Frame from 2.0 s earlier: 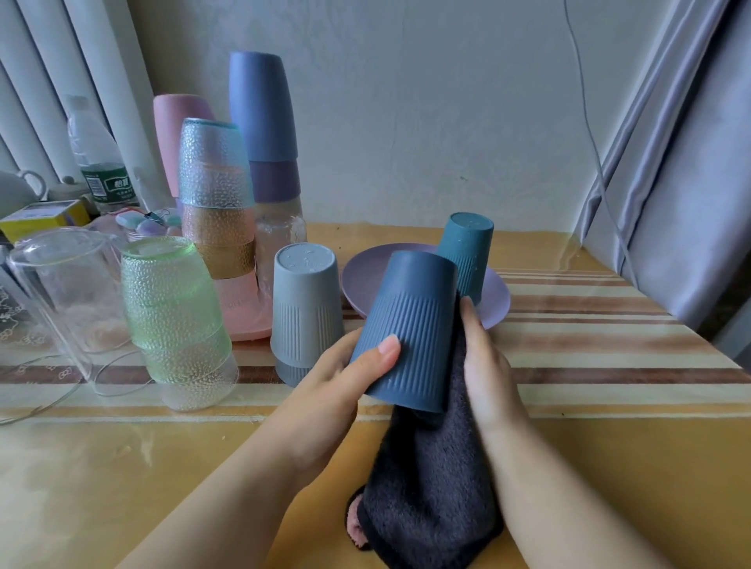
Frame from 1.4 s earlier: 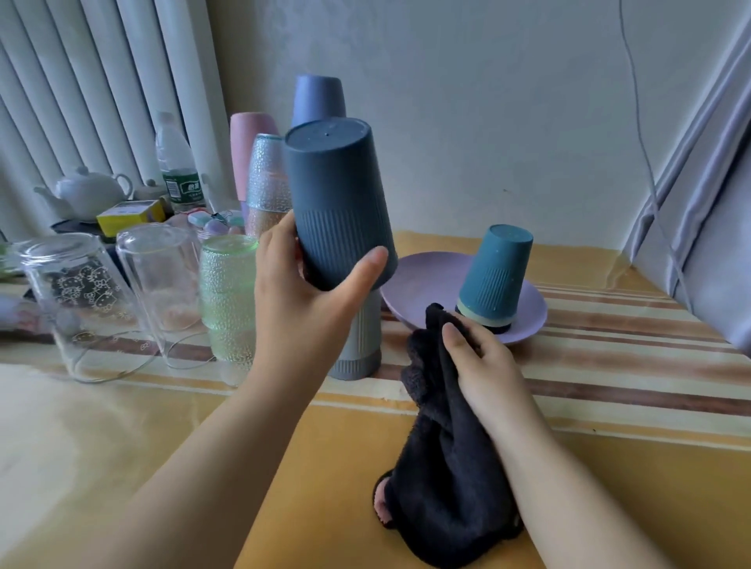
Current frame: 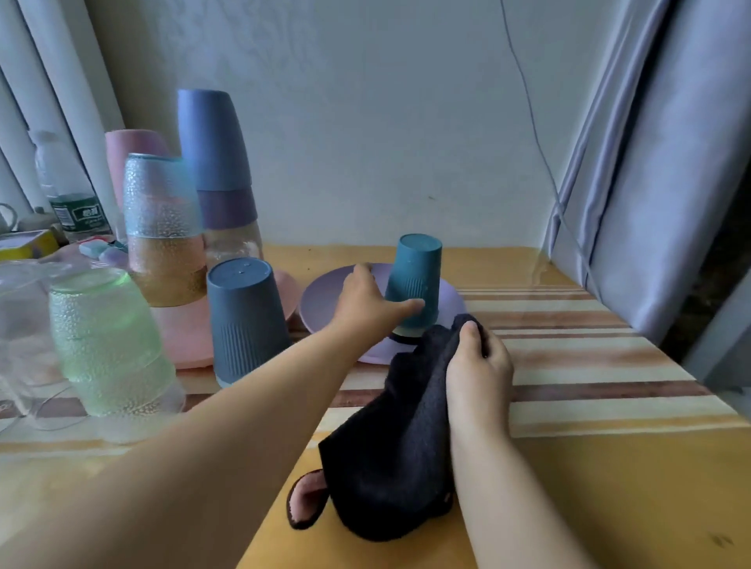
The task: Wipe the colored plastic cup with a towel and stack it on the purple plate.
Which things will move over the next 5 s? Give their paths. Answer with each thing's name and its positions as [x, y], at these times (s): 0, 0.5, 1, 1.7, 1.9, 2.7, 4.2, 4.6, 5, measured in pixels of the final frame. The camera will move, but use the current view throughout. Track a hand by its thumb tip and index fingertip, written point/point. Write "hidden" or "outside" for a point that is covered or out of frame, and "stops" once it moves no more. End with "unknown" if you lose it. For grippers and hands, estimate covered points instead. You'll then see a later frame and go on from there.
teal ribbed cup: [415, 278] [409, 274] [409, 271] [409, 276] [408, 274] [398, 278] [408, 269] [388, 222] [378, 254]
pale green ribbed cup: [410, 330] hidden hidden hidden hidden hidden [433, 335] [406, 303] [387, 326]
black ribbed cup: [405, 339] hidden hidden hidden hidden hidden [436, 350] [405, 322] [384, 342]
black towel with pink loop: [391, 440] [387, 445] [387, 448] [386, 450] [386, 450] [382, 451] [393, 461] [396, 450] [395, 447]
left hand: [422, 299]/[376, 270] [437, 314]/[399, 281] [431, 302]/[393, 283] [430, 310]/[392, 278] [428, 305]/[389, 278] [419, 320]/[382, 281] [450, 306]/[402, 278] [426, 264]/[376, 233] [404, 292]/[362, 256]
right hand: [473, 322]/[462, 316] [470, 319]/[460, 312] [467, 320]/[457, 316] [463, 322]/[453, 319] [463, 321]/[450, 318] [459, 322]/[447, 319] [390, 341]/[429, 312] [388, 337]/[443, 299] [427, 343]/[443, 304]

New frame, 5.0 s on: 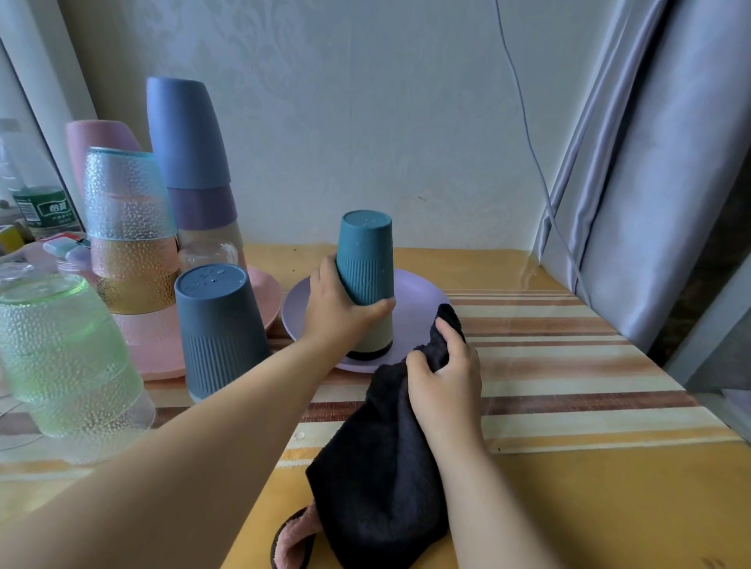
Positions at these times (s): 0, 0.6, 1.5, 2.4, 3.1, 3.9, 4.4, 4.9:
teal ribbed cup: [366, 259] [372, 236] [304, 345] [310, 339] [321, 347] [324, 338] [345, 359] [336, 327]
pale green ribbed cup: [375, 334] [339, 279] stops
black towel with pink loop: [381, 463] [386, 468] [349, 412] [324, 450] [325, 462] [335, 458] [349, 463] [337, 461]
left hand: [393, 299]/[350, 260] [412, 288]/[357, 237] [322, 378]/[291, 355] [274, 364]/[309, 349] [337, 380]/[326, 354] [268, 370]/[286, 343] [334, 391]/[345, 379] [278, 352]/[311, 356]
right hand: [417, 354]/[434, 313] [390, 353]/[427, 303] [369, 303]/[359, 279] [333, 362]/[329, 298] [354, 345]/[352, 286] [369, 344]/[360, 293] [384, 337]/[378, 287] [373, 346]/[368, 297]

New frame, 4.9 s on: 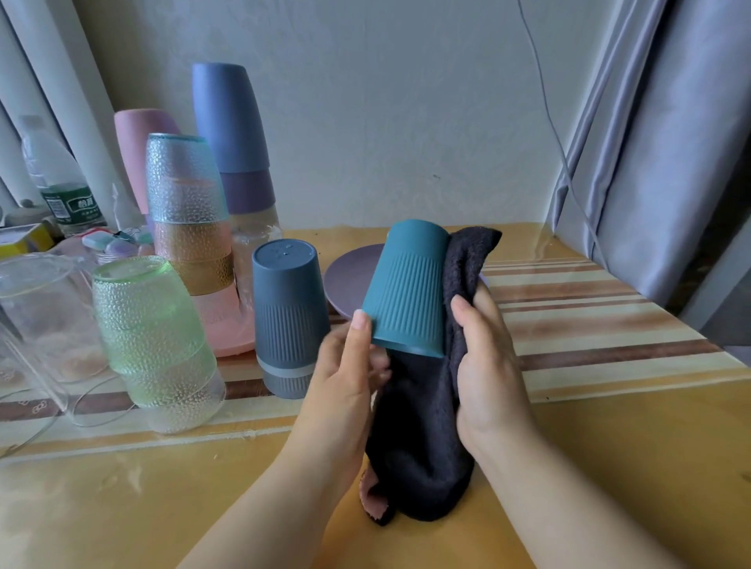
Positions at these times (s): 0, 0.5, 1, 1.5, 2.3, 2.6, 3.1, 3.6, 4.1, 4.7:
teal ribbed cup: [407, 289] [401, 309] [420, 313] [410, 337] [397, 298] [369, 267] [268, 182] [291, 288] stops
pale green ribbed cup: [407, 247] [407, 247] [407, 247] [407, 247] [407, 247] [407, 247] [407, 247] [407, 247] [407, 247] [427, 260]
black towel with pink loop: [425, 405] [426, 410] [437, 411] [447, 407] [434, 421] [431, 429] [422, 412] [424, 407] [444, 390] [445, 401]
left hand: [363, 312]/[379, 319] [426, 350]/[404, 326] [410, 330]/[406, 312] [437, 385]/[412, 337] [417, 349]/[407, 309] [409, 342]/[350, 275] [318, 231]/[249, 206] [321, 327]/[265, 287] [402, 314]/[383, 283] [442, 291]/[404, 278]
right hand: [448, 301]/[437, 258] [439, 303]/[429, 260] [470, 291]/[457, 251] [459, 302]/[432, 266] [443, 296]/[415, 279] [416, 311]/[398, 295] [413, 314]/[400, 295] [414, 313]/[403, 293] [487, 296]/[491, 283] [487, 297]/[492, 283]

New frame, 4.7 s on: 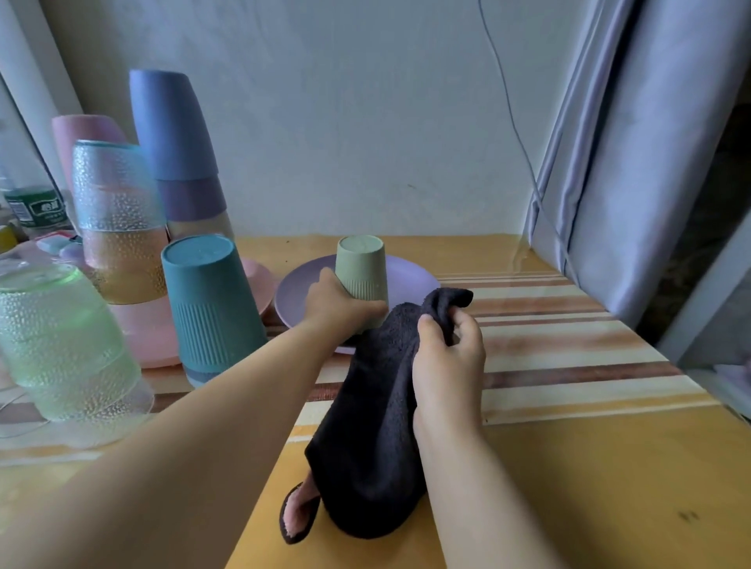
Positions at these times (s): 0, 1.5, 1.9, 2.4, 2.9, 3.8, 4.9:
pale green ribbed cup: [363, 275] [372, 238] [350, 246] [337, 190] [309, 308] [275, 308] [319, 321]
black ribbed cup: hidden [398, 321] [361, 318] [261, 283] stops
black towel with pink loop: [375, 422] [370, 451] [374, 435] [375, 430] [357, 412] [327, 429] [354, 436]
left hand: [385, 306]/[354, 291] [414, 253]/[370, 240] [380, 272]/[337, 248] [373, 226]/[318, 188] [341, 322]/[323, 314] [300, 327]/[304, 308] [304, 325]/[344, 322]
right hand: [425, 313]/[433, 299] [358, 333]/[423, 290] [409, 330]/[421, 330] [409, 323]/[422, 318] [377, 301]/[367, 276] [350, 316]/[337, 281] [387, 296]/[370, 281]

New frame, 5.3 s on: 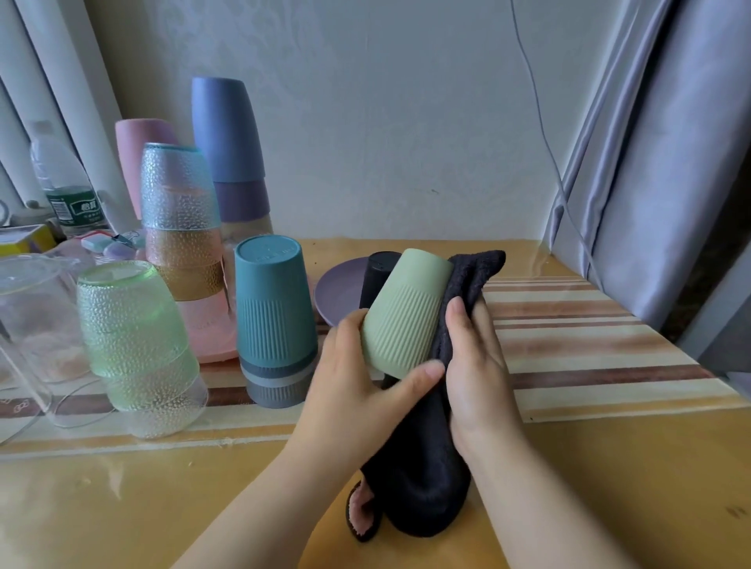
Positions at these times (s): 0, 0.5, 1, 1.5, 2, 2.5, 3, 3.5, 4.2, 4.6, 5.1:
pale green ribbed cup: [405, 312] [390, 307] [415, 317] [412, 335] [420, 321] [388, 311] [406, 347] [395, 353] [395, 349] [399, 339] [342, 241]
black towel with pink loop: [420, 434] [408, 430] [425, 424] [428, 433] [423, 426] [413, 428] [438, 433] [430, 428] [430, 438] [426, 437] [411, 420]
left hand: [442, 356]/[389, 318] [396, 329]/[382, 325] [354, 307]/[369, 325] [425, 360]/[415, 334] [379, 318]/[376, 331] [396, 326]/[389, 321] [387, 338]/[406, 358] [431, 379]/[397, 313] [399, 347]/[413, 336] [452, 388]/[392, 304] [391, 292]/[314, 217]
right hand: [450, 295]/[451, 272] [429, 305]/[414, 285] [466, 297]/[451, 274] [470, 292]/[455, 277] [465, 298]/[452, 278] [431, 309]/[425, 277] [459, 295]/[444, 287] [429, 313]/[411, 303] [437, 292]/[417, 283] [444, 295]/[429, 287] [411, 314]/[393, 314]

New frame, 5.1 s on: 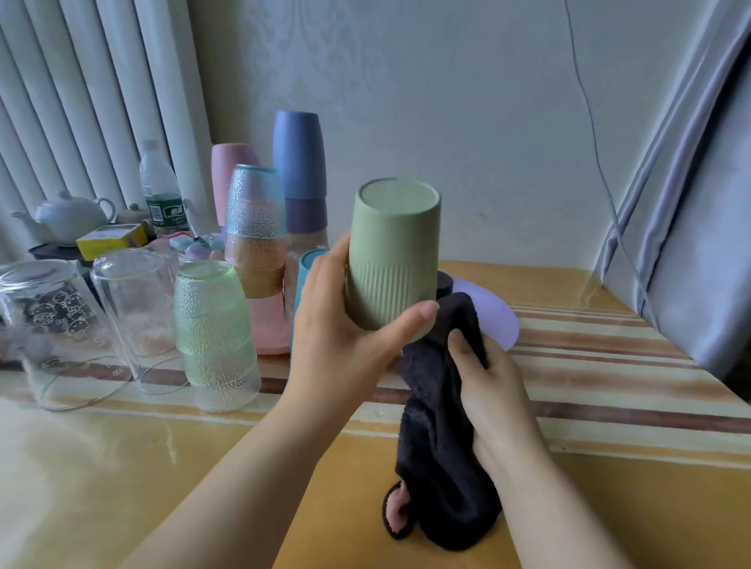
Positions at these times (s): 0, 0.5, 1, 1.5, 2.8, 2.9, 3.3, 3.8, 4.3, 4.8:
pale green ribbed cup: [394, 258] [322, 246] [343, 314] [336, 305] stops
black ribbed cup: [444, 284] [444, 284] [444, 284] [444, 284] [446, 303] [450, 302] [465, 276] [420, 317] [435, 325] [429, 315]
black towel with pink loop: [441, 428] [441, 428] [448, 426] [447, 425] [458, 434] [455, 433] [465, 414] [447, 432] [452, 444] [437, 439]
left hand: [434, 305]/[372, 235] [360, 271]/[310, 238] [367, 345]/[313, 272] [369, 310]/[322, 270] [447, 330]/[416, 304] [451, 327]/[418, 303] [480, 308]/[442, 270] [449, 373]/[438, 320] [442, 371]/[444, 325] [439, 356]/[430, 328]
right hand: [449, 329]/[433, 327] [447, 328]/[432, 332] [466, 324]/[452, 327] [471, 324]/[457, 325] [512, 332]/[501, 336] [510, 332]/[499, 337] [511, 315]/[502, 306] [446, 320]/[444, 288] [487, 318]/[440, 324] [467, 323]/[468, 290]

